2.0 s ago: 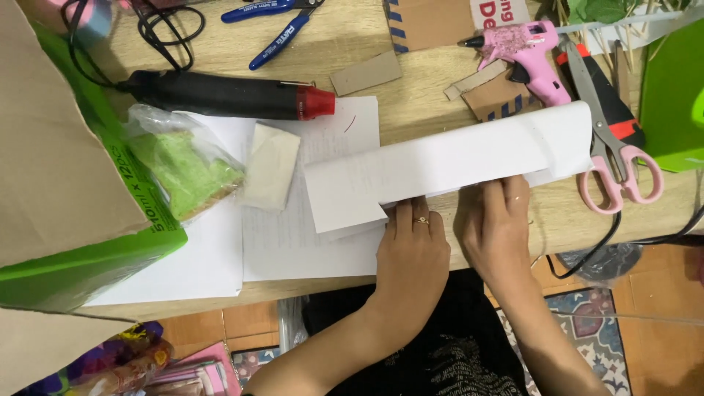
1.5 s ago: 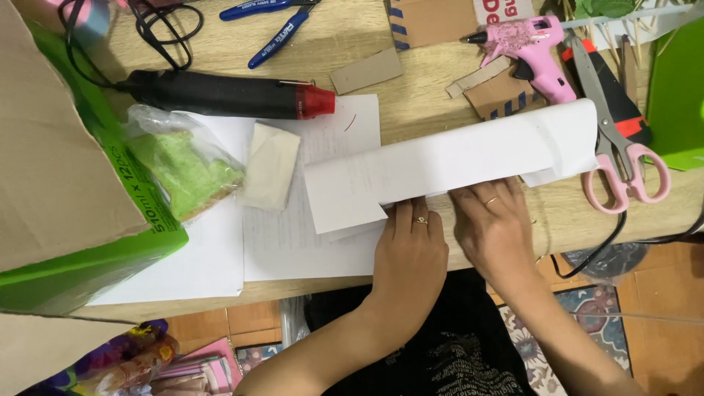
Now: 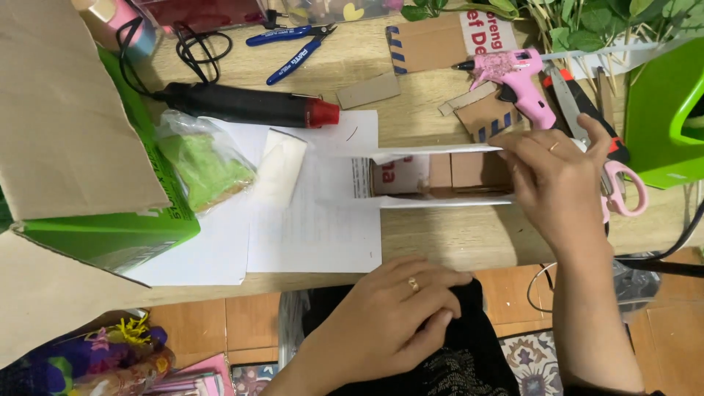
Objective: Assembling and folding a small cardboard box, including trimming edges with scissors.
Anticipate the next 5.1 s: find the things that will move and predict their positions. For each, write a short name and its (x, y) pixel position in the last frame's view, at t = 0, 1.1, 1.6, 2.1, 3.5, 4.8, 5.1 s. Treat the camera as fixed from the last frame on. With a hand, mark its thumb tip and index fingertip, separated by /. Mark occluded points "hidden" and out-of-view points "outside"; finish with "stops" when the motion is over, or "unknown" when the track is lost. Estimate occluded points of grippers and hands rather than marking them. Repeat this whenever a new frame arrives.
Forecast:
cardboard box wrapped in white paper: (462, 175) (417, 165) (424, 166) (422, 160) (424, 159) (427, 152) (429, 152)
left hand: (447, 310)/(448, 312) (386, 239)/(407, 228) (369, 255)/(395, 249) (397, 248)/(418, 231) (389, 248)/(409, 240) (438, 211)/(430, 230) (448, 217)/(431, 232)
right hand: (509, 154)/(495, 148) (416, 111)/(397, 113) (473, 323)/(465, 264) (433, 300)/(440, 242) (442, 276)/(453, 242) (452, 251)/(455, 244) (445, 250)/(450, 238)

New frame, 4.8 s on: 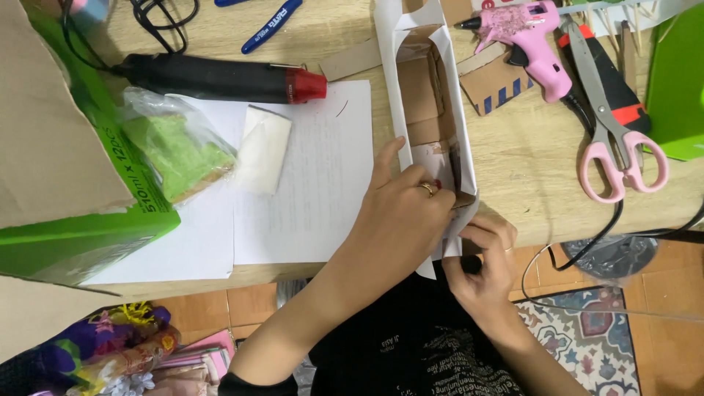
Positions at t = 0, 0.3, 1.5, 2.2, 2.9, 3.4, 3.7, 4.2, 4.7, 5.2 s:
cardboard box wrapped in white paper: (427, 130) (429, 130) (425, 123) (447, 118) (442, 122) (445, 121) (444, 121) (441, 120) (444, 122) (447, 119)
left hand: (439, 197)/(431, 219) (451, 204)/(432, 221) (416, 203)/(421, 220) (432, 212)/(431, 216) (403, 245)/(388, 214) (389, 233)/(388, 229) (406, 235)/(395, 227) (416, 243)/(397, 225) (441, 281)/(407, 223) (410, 220)/(420, 192)
right hand: (454, 238)/(458, 231) (447, 237)/(452, 226) (441, 239)/(432, 243) (419, 244)/(422, 254) (429, 239)/(416, 220) (422, 235)/(414, 201) (422, 230)/(427, 190) (420, 241)/(435, 212) (428, 244)/(450, 221) (442, 228)/(446, 225)

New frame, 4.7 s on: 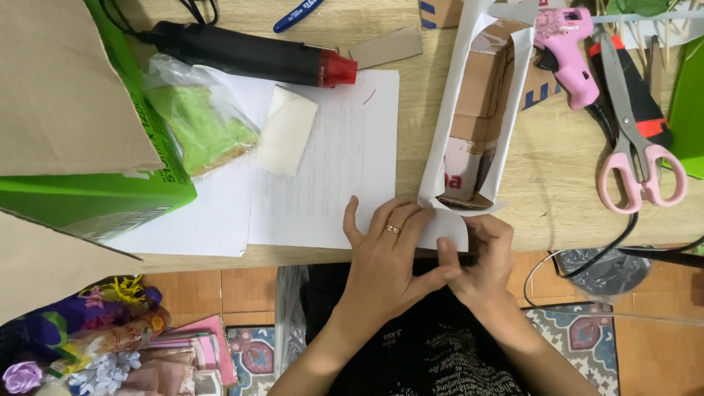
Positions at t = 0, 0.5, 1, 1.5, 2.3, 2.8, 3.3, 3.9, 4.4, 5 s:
cardboard box wrapped in white paper: (476, 116) (481, 112) (483, 114) (486, 112) (490, 110) (490, 107) (500, 91) (480, 92) (479, 101) (478, 99)
left hand: (465, 272)/(431, 214) (435, 210)/(450, 182) (434, 189)/(442, 196) (437, 187)/(444, 193) (449, 174)/(449, 194) (455, 172)/(453, 192) (456, 217)/(478, 177) (437, 178)/(442, 174) (440, 190)/(435, 189) (459, 194)/(438, 188)
right hand: (445, 238)/(469, 217) (463, 222)/(466, 219) (459, 246)/(498, 218) (481, 216)/(511, 210) (465, 220)/(458, 223) (461, 210)/(462, 227) (486, 190)/(473, 197) (460, 195)/(471, 169) (471, 200)/(478, 203) (482, 198)/(493, 184)

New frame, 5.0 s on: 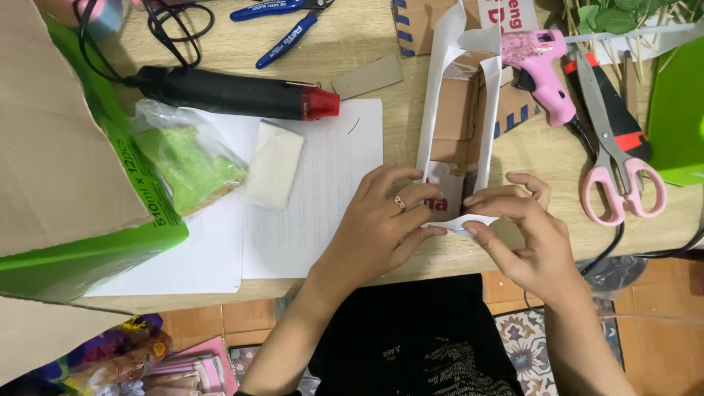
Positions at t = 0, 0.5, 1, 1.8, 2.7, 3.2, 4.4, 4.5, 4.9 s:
left hand: (445, 228)/(425, 221) (447, 225)/(427, 222) (445, 221)/(432, 224) (450, 219)/(439, 212) (452, 216)/(439, 213) (436, 219)/(432, 219) (437, 222)/(436, 213) (431, 218)/(441, 211) (433, 220)/(430, 217)
right hand: (469, 228)/(479, 215) (475, 233)/(486, 233) (460, 234)/(460, 238) (460, 223)/(450, 220) (464, 221)/(452, 227) (456, 228)/(451, 231) (454, 219)/(456, 227) (455, 219)/(456, 227) (445, 221)/(441, 227)

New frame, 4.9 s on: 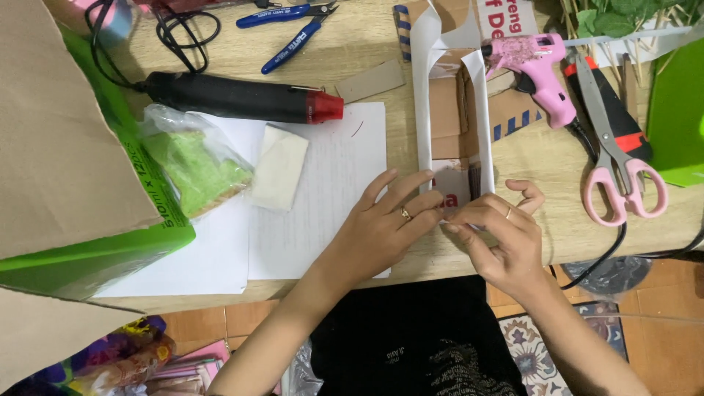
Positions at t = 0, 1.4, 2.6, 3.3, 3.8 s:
cardboard box wrapped in white paper: (453, 132) (445, 131) (442, 134) (432, 131) (427, 130)
left hand: (436, 220)/(433, 217) (450, 219)/(432, 226) (432, 247)/(430, 216) (432, 263)/(400, 227) (399, 253)/(396, 221)
right hand: (448, 221)/(445, 226) (494, 225)/(481, 219) (464, 251)/(477, 240) (437, 270)/(426, 252) (428, 261)/(421, 239)

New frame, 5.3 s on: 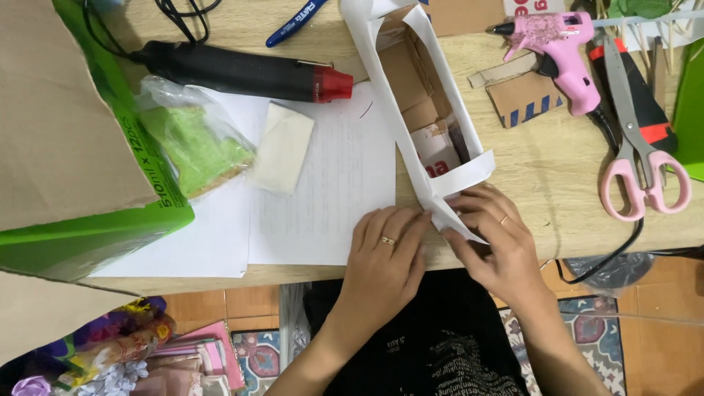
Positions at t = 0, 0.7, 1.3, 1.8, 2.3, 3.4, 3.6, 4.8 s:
cardboard box wrapped in white paper: (421, 101) (420, 101) (416, 100) (420, 99) (435, 101) (428, 108) (444, 110) (445, 107)
left hand: (422, 241)/(428, 214) (415, 177)/(436, 186) (451, 190)/(462, 167) (472, 192)/(480, 168) (508, 179)/(491, 177) (484, 191)/(468, 201) (478, 198)/(455, 212) (456, 205)/(446, 207)
right hand: (443, 232)/(453, 217) (461, 203)/(485, 179) (462, 201)/(465, 192) (482, 189)/(495, 199) (496, 187)/(501, 173) (483, 193)/(489, 194) (495, 209)/(490, 186) (483, 197)/(461, 203)

